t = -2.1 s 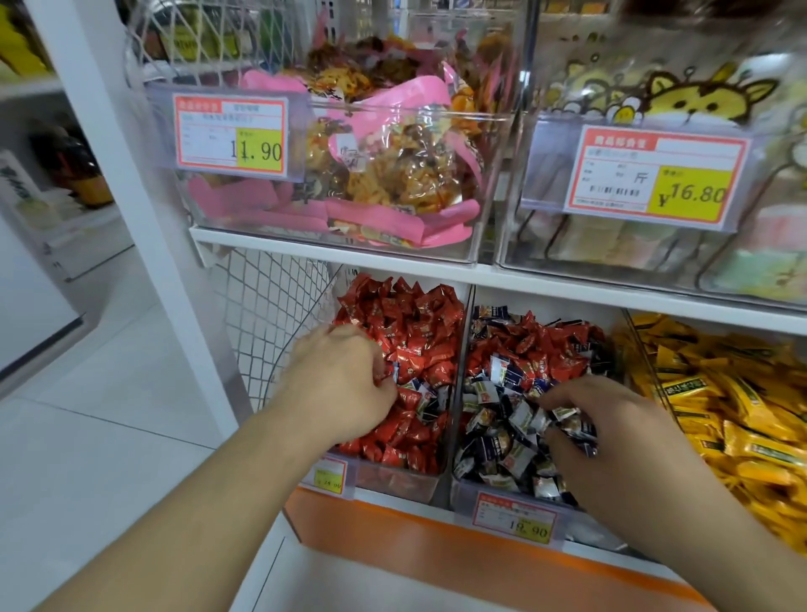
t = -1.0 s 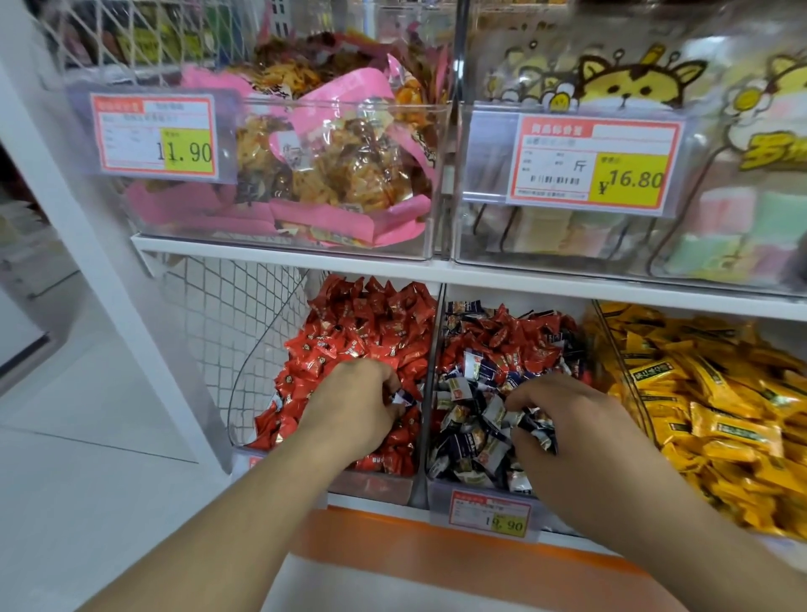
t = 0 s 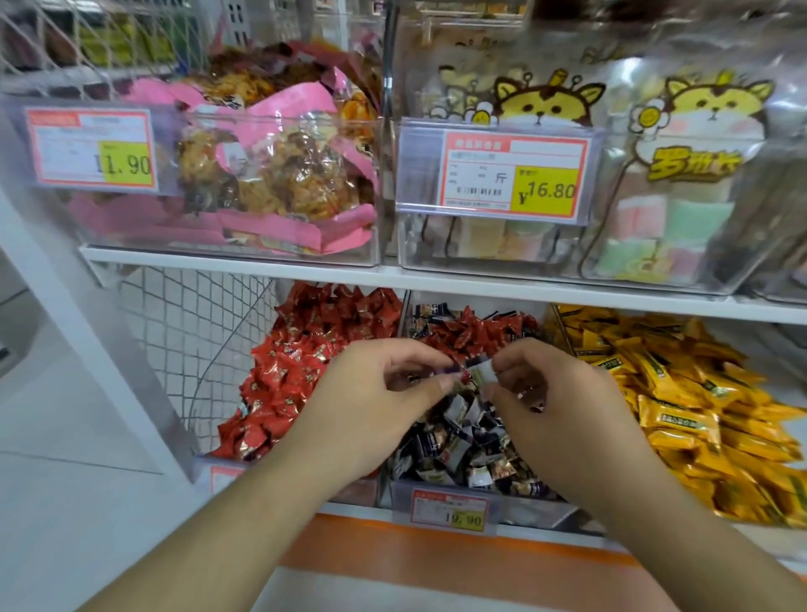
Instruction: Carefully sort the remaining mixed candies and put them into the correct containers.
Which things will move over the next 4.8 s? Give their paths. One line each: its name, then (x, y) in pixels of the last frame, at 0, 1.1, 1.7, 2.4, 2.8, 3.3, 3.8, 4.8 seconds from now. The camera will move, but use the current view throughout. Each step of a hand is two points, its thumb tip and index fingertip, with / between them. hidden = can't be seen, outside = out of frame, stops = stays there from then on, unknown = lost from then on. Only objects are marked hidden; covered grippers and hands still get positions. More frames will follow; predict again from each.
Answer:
navy and white wrapped candy: hidden (357, 394) (357, 394) (361, 395) (351, 390) (334, 359) (462, 378) hidden
left hand: (450, 376)/(458, 359) (303, 389)/(328, 365) (357, 397)/(374, 364) (366, 390)/(380, 385) (367, 383)/(366, 385) (337, 363)/(338, 350) (438, 373)/(443, 348) (323, 374)/(337, 377)
right hand: (483, 389)/(484, 375) (417, 453)/(372, 383) (413, 459)/(353, 396) (411, 460)/(357, 394) (412, 464)/(360, 390) (399, 459)/(375, 375) (462, 396)/(462, 374) (389, 453)/(367, 371)

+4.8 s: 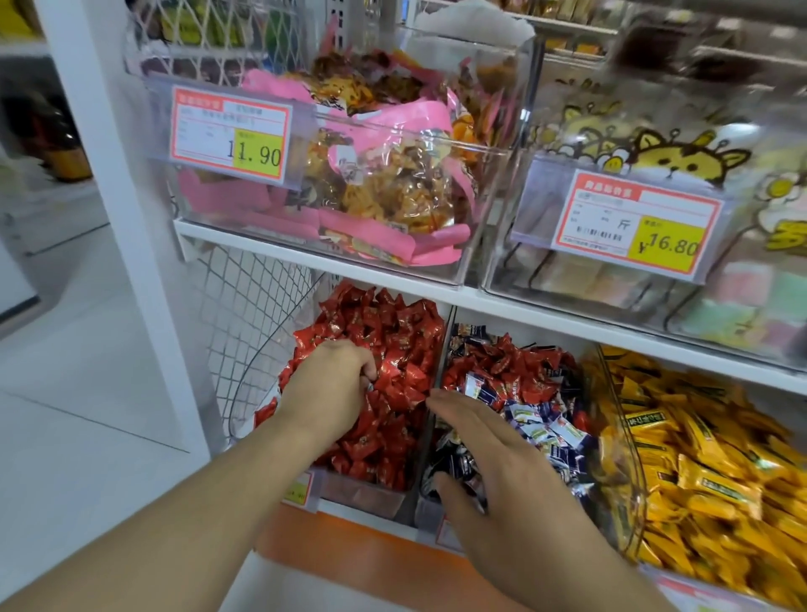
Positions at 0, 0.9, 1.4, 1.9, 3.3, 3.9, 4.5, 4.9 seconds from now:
left hand: (359, 376)/(374, 382) (447, 390)/(459, 382) (390, 398)/(406, 375) (353, 406)/(363, 413) (395, 409)/(405, 384) (390, 403)/(401, 400) (371, 397)/(382, 407) (395, 346)/(405, 347)
right hand: (431, 470)/(423, 384) (510, 425)/(517, 410) (439, 471)/(414, 389) (434, 478)/(416, 398) (432, 474)/(414, 399) (431, 478)/(411, 402) (431, 480)/(408, 403) (435, 449)/(435, 374)

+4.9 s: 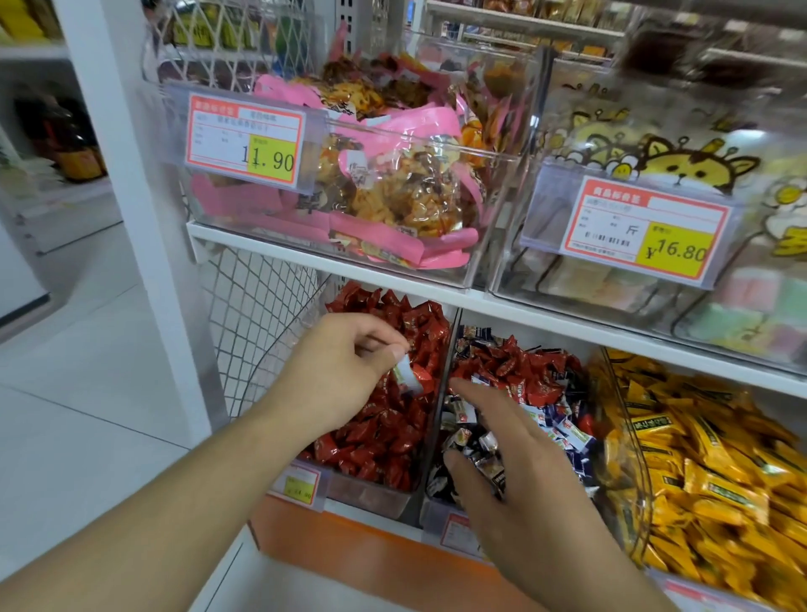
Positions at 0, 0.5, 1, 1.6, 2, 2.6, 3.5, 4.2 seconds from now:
navy and white wrapped candy: (406, 375) (525, 414) hidden hidden hidden hidden hidden hidden
left hand: (402, 347)/(413, 348) (404, 395)/(412, 389) (397, 429)/(398, 424) (404, 416)/(413, 421) (381, 419)/(410, 411) (389, 416)/(410, 414) (392, 414)/(410, 422) (398, 417)/(419, 422)
right hand: (442, 451)/(442, 376) (513, 437)/(508, 383) (438, 484)/(408, 423) (438, 487)/(407, 426) (440, 489)/(407, 432) (456, 489)/(434, 438) (460, 482)/(441, 437) (462, 489)/(443, 445)

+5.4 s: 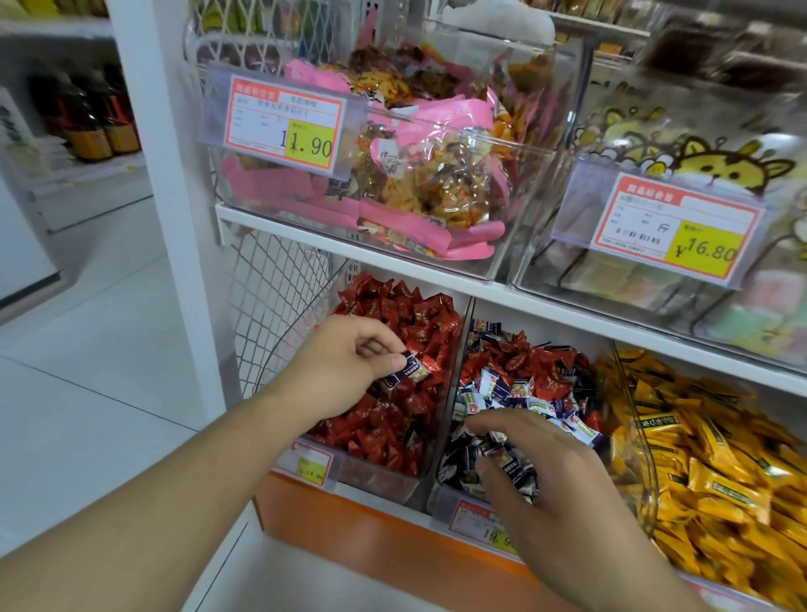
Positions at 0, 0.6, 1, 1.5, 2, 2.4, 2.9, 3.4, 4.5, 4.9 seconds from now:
navy and white wrapped candy: (409, 370) (551, 398) hidden hidden hidden hidden hidden hidden hidden hidden
navy and white wrapped candy: hidden hidden hidden hidden (423, 387) (515, 409) hidden hidden hidden hidden
navy and white wrapped candy: hidden hidden hidden hidden hidden hidden hidden hidden (428, 384) (514, 404)
left hand: (402, 360)/(406, 356) (497, 369)/(501, 365) (394, 365)/(406, 356) (419, 429)/(422, 421) (416, 375)/(419, 384) (465, 376)/(474, 381) (414, 423)/(419, 409) (406, 411)/(412, 407) (424, 379)/(428, 377) (477, 381)/(476, 376)
right hand: (479, 464)/(460, 422) (552, 410)/(550, 380) (509, 432)/(501, 374) (462, 465)/(441, 396) (476, 450)/(465, 383) (509, 430)/(511, 396) (450, 463)/(430, 402) (450, 459)/(427, 404) (473, 438)/(469, 377) (513, 422)/(509, 398)

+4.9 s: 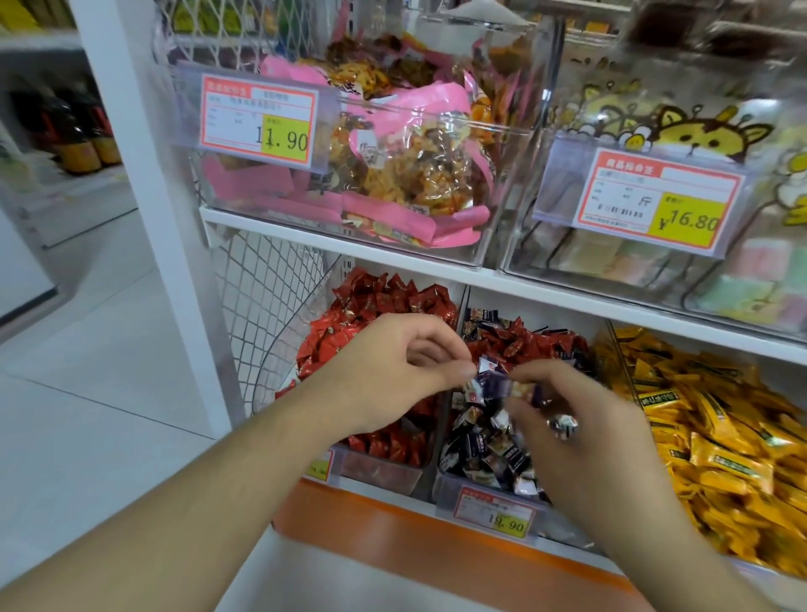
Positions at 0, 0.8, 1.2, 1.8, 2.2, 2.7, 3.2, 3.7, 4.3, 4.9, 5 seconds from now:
navy and white wrapped candy: hidden hidden hidden (405, 362) (508, 403) hidden hidden hidden hidden hidden hidden
left hand: (472, 368)/(471, 363) (389, 414)/(414, 410) (385, 407)/(411, 415) (403, 354)/(412, 342) (468, 376)/(471, 357) (283, 347)/(316, 331) (284, 323)/(302, 307) (287, 316)/(306, 315) (283, 319)/(302, 319) stops
right hand: (511, 407)/(505, 384) (449, 457)/(417, 416) (479, 456)/(422, 417) (455, 448)/(420, 400) (511, 399)/(511, 385) (442, 446)/(419, 411) (337, 394)/(314, 363) (383, 370)/(371, 362) (329, 388)/(305, 366) (304, 389)/(299, 381) (310, 389)/(302, 380)

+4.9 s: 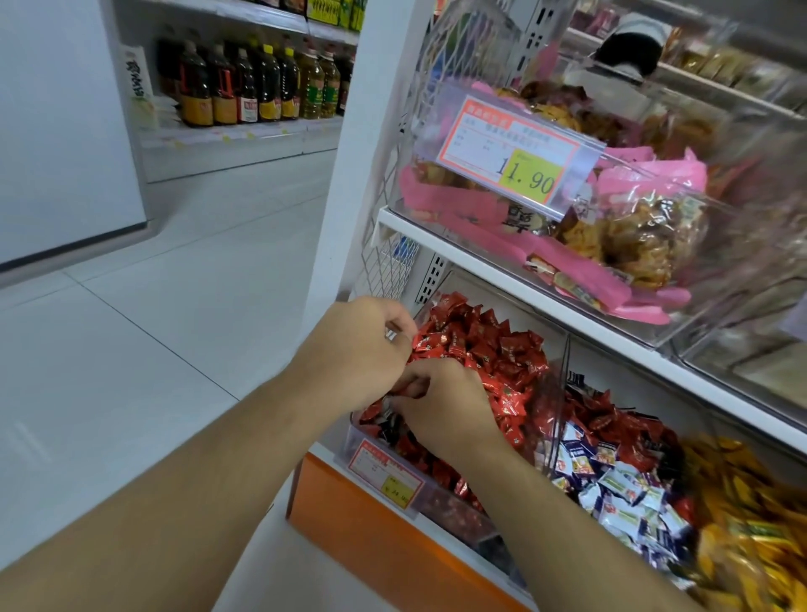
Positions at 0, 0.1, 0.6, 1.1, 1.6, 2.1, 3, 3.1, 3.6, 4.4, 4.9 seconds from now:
navy and white wrapped candy: hidden hidden (423, 380) (648, 459) hidden hidden hidden hidden hidden hidden hidden
navy and white wrapped candy: hidden hidden hidden (470, 395) (470, 395) (453, 389) hidden hidden hidden hidden hidden
left hand: (401, 330)/(422, 336) (401, 332)/(422, 337) (411, 331)/(429, 327) (424, 346)/(448, 340) (434, 358)/(454, 332) (416, 358)/(431, 329) (411, 368)/(420, 319) (409, 365)/(419, 316) (410, 355)/(417, 324) (411, 357)/(419, 326) (413, 359)/(422, 329)
right hand: (390, 400)/(388, 391) (395, 402)/(393, 391) (445, 368)/(442, 340) (669, 476)/(676, 468) (496, 396)/(476, 371) (475, 383)/(461, 383) (522, 440)/(501, 395) (457, 420)/(430, 387) (450, 397)/(444, 395) (427, 416)/(409, 383) (429, 418)/(398, 410)

